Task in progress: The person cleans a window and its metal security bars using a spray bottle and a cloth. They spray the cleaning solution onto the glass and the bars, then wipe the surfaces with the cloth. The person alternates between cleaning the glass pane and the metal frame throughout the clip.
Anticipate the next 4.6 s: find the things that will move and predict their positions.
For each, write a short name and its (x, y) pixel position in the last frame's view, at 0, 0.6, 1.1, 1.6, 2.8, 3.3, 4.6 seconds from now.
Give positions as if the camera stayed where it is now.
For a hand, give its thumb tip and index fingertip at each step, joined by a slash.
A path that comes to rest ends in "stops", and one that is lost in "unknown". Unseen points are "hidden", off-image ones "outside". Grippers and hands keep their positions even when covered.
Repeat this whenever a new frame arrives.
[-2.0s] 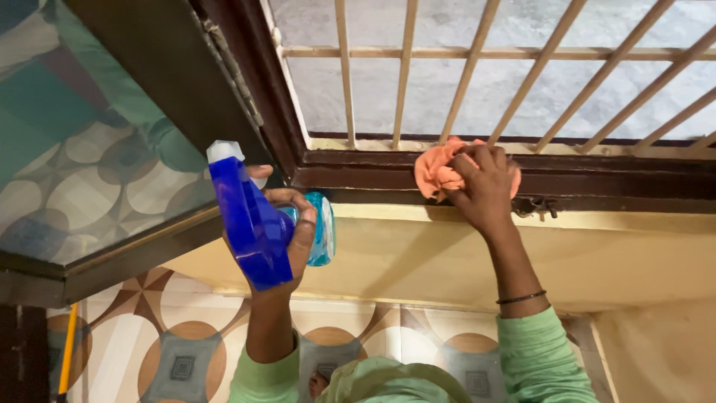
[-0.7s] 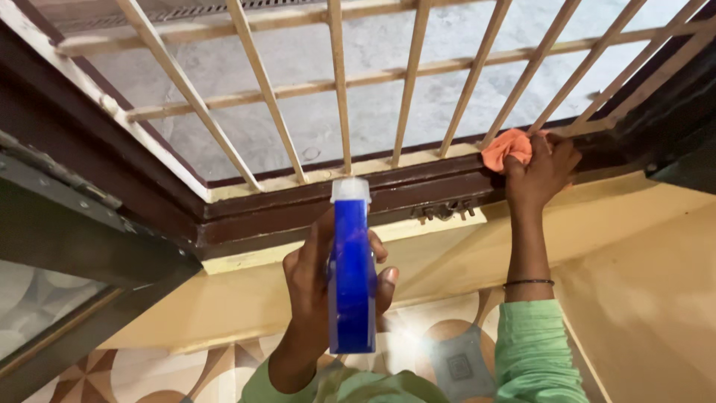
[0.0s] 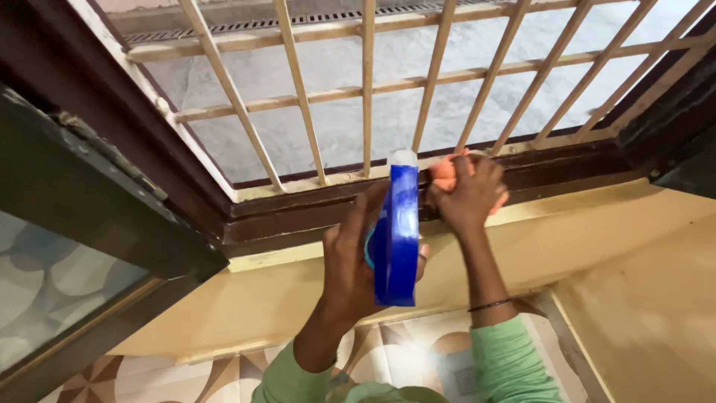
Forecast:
blue spray bottle: (394, 235) (374, 230) (388, 225) (389, 237) (427, 218) (421, 217) (397, 222)
orange cloth: (456, 176) (439, 203) (410, 182) (543, 158) (550, 156) (502, 162) (454, 174)
left hand: (426, 240)/(383, 176) (406, 243)/(376, 177) (419, 239)/(393, 176) (434, 230)/(397, 191) (468, 220)/(434, 162) (465, 216)/(433, 161) (436, 221)/(413, 175)
right hand: (435, 190)/(451, 162) (392, 196)/(394, 179) (395, 201)/(394, 180) (537, 157)/(540, 143) (549, 157)/(558, 145) (484, 174)/(493, 155) (452, 194)/(451, 171)

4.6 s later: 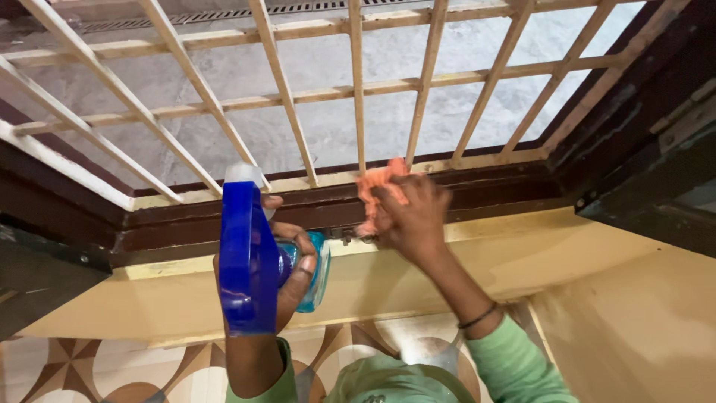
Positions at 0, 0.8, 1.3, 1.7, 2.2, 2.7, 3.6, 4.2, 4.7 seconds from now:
blue spray bottle: (260, 257) (275, 253) (263, 258) (284, 249) (282, 257) (287, 255) (288, 257) (292, 259) (292, 268)
orange cloth: (383, 195) (423, 187) (483, 182) (482, 184) (495, 182) (387, 197) (416, 164) (432, 142) (426, 138)
left hand: (310, 256)/(282, 209) (323, 255)/(291, 200) (317, 254)/(272, 199) (330, 255)/(300, 206) (329, 251)/(291, 198) (332, 249)/(294, 196) (329, 256)/(292, 205) (335, 258)/(301, 206) (333, 262)/(295, 208)
right hand: (381, 215)/(378, 191) (406, 208)/(415, 183) (477, 193)/(488, 175) (462, 194)/(475, 174) (483, 191)/(503, 168) (379, 222)/(383, 201) (412, 152)/(437, 138) (439, 126)/(433, 116) (431, 109)/(428, 105)

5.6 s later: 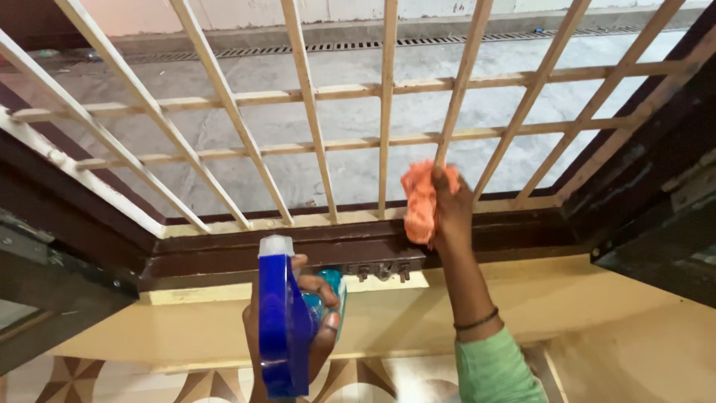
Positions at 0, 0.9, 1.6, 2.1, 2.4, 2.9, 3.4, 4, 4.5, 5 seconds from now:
blue spray bottle: (289, 318) (297, 306) (296, 303) (298, 308) (297, 302) (298, 294) (306, 278) (301, 261) (314, 246) (318, 245)
orange cloth: (423, 198) (421, 207) (418, 196) (417, 204) (424, 175) (422, 204) (377, 206) (374, 214) (383, 207) (384, 206)
left hand: (336, 313)/(303, 261) (341, 298)/(309, 252) (336, 297)/(305, 253) (339, 302)/(305, 254) (339, 298)/(305, 249) (336, 296)/(304, 247) (345, 284)/(312, 233) (339, 268)/(299, 215) (346, 255)/(301, 199) (345, 256)/(301, 199)
right hand: (438, 167)/(424, 169) (438, 170)/(421, 174) (425, 165)/(420, 169) (423, 174)/(421, 175) (429, 140)/(429, 146) (420, 184)/(440, 174) (376, 195)/(391, 165) (376, 207)/(386, 177) stops

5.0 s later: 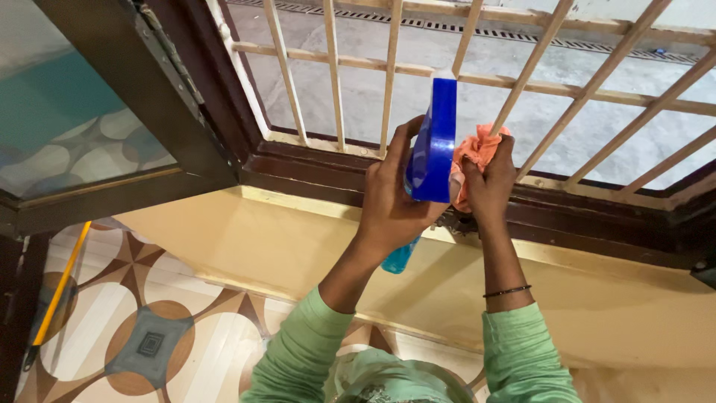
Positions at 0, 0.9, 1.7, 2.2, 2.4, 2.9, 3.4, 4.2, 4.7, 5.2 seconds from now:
blue spray bottle: (430, 160) (421, 166) (414, 168) (401, 182) (382, 189) (282, 190) (293, 190) (287, 167) (276, 182) (208, 221)
orange cloth: (474, 160) (446, 137) (441, 110) (427, 126) (430, 127) (389, 162) (381, 147) (385, 126) (372, 156) (336, 123)
left hand: (453, 176)/(426, 112) (452, 184)/(427, 118) (449, 184)/(419, 127) (436, 198)/(422, 141) (414, 206)/(405, 149) (320, 198)/(300, 148) (319, 207)/(292, 145) (310, 189)/(296, 128) (302, 202)/(281, 136) (251, 220)/(225, 174)
right hand: (468, 155)/(489, 130) (433, 138)/(444, 127) (442, 108)/(450, 91) (442, 121)/(444, 106) (439, 123)/(444, 111) (393, 154)/(427, 134) (385, 141)/(407, 131) (399, 107)/(406, 90) (349, 169)/(383, 147) (352, 105)/(364, 85)

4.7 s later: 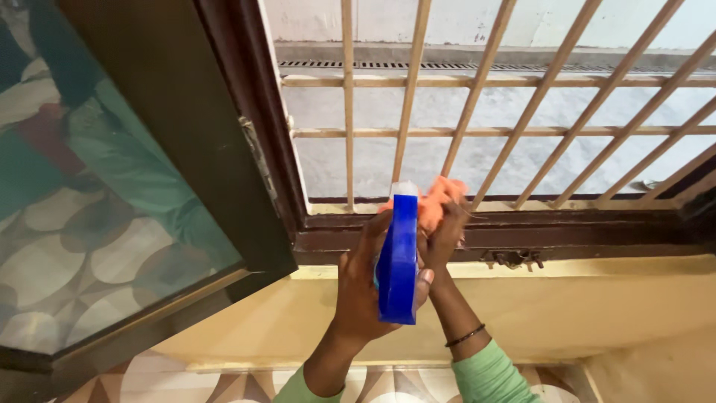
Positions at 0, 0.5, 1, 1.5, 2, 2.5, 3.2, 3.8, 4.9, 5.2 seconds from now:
blue spray bottle: (397, 257) (318, 314) (334, 295) (332, 293) (329, 282) (328, 282) (317, 281) (317, 298) (304, 316) (301, 312)
orange cloth: (433, 204) (380, 176) (385, 204) (388, 191) (359, 186) (349, 197) (356, 221) (402, 229) (438, 225) (391, 235)
left hand: (427, 272)/(397, 210) (362, 300)/(329, 258) (367, 289)/(330, 246) (364, 290)/(330, 248) (364, 284)/(331, 237) (363, 283)/(325, 239) (355, 278)/(325, 233) (360, 295)/(333, 247) (351, 309)/(319, 258) (350, 302)/(309, 254)
right hand: (411, 221)/(441, 194) (397, 157)/(404, 137) (398, 191)/(417, 164) (401, 172)/(416, 146) (349, 198)/(374, 166) (344, 187)/(361, 161) (366, 252)/(365, 210) (394, 243)/(422, 213) (427, 246)/(433, 219) (392, 259)/(388, 240)

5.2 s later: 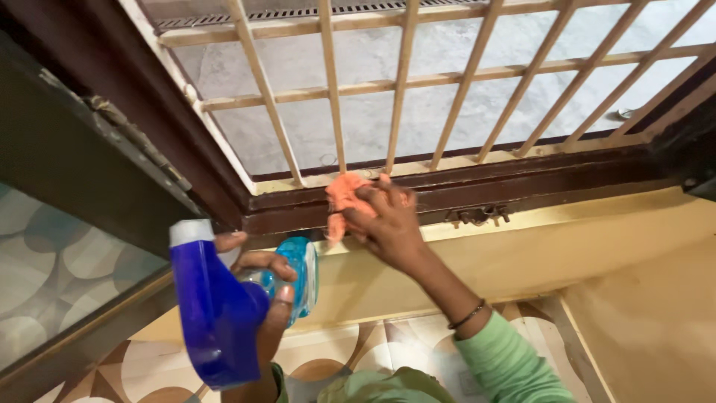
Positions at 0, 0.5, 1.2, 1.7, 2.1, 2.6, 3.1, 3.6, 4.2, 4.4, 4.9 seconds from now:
blue spray bottle: (233, 302) (350, 272) (391, 259) (401, 252) (398, 251) (405, 250) (410, 247) (423, 240) (418, 241) (396, 254) (392, 282)
orange cloth: (351, 204) (591, 157) (545, 165) (484, 179) (433, 186) (594, 150) (439, 193) (591, 167) (458, 198) (557, 179) (509, 181)
left hand: (293, 284)/(235, 238) (395, 263)/(356, 215) (429, 247)/(387, 202) (432, 238)/(394, 197) (429, 241)/(394, 198) (440, 234)/(403, 196) (444, 233)/(408, 191) (456, 228)/(420, 188) (453, 229)/(413, 190) (432, 238)/(393, 199) (431, 260)/(393, 224)
right hand: (355, 229)/(348, 211) (583, 170)/(596, 147) (548, 178)/(554, 157) (479, 194)/(483, 167) (438, 213)/(432, 183) (580, 167)/(600, 144) (438, 217)/(437, 189) (578, 183)/(593, 162) (464, 220)/(457, 195) (549, 196)/(566, 169) (508, 199)/(507, 176)

